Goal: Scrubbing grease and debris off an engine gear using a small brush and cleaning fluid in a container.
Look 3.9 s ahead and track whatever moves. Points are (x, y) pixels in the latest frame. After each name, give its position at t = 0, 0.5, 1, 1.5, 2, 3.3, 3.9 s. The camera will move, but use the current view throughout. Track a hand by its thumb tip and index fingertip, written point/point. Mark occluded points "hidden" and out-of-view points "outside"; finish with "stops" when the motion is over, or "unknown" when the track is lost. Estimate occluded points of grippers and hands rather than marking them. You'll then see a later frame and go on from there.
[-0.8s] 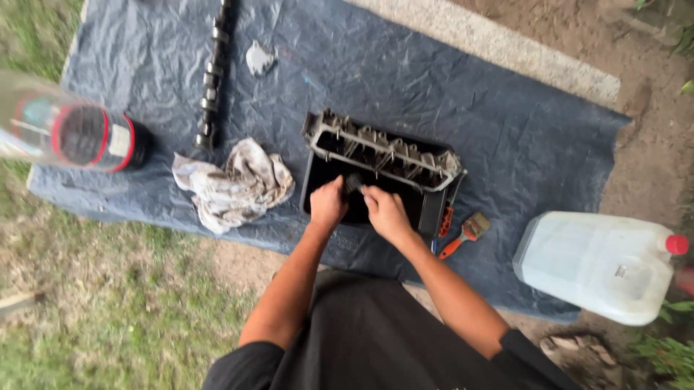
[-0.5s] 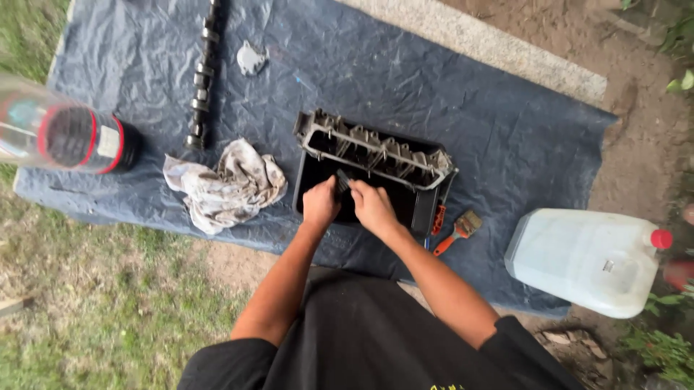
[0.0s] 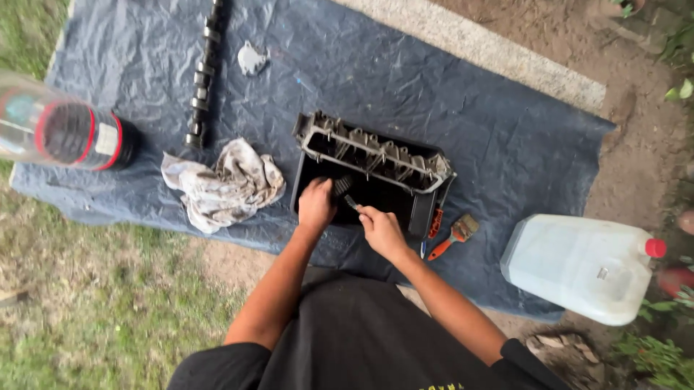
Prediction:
small scrubbing brush: (355, 205) (347, 187) (351, 193) (347, 188) (350, 192) stops
right hand: (362, 214)/(358, 207) (353, 194)/(348, 187) (359, 203)/(355, 196) (352, 193)/(349, 185) (357, 199)/(354, 193) stops

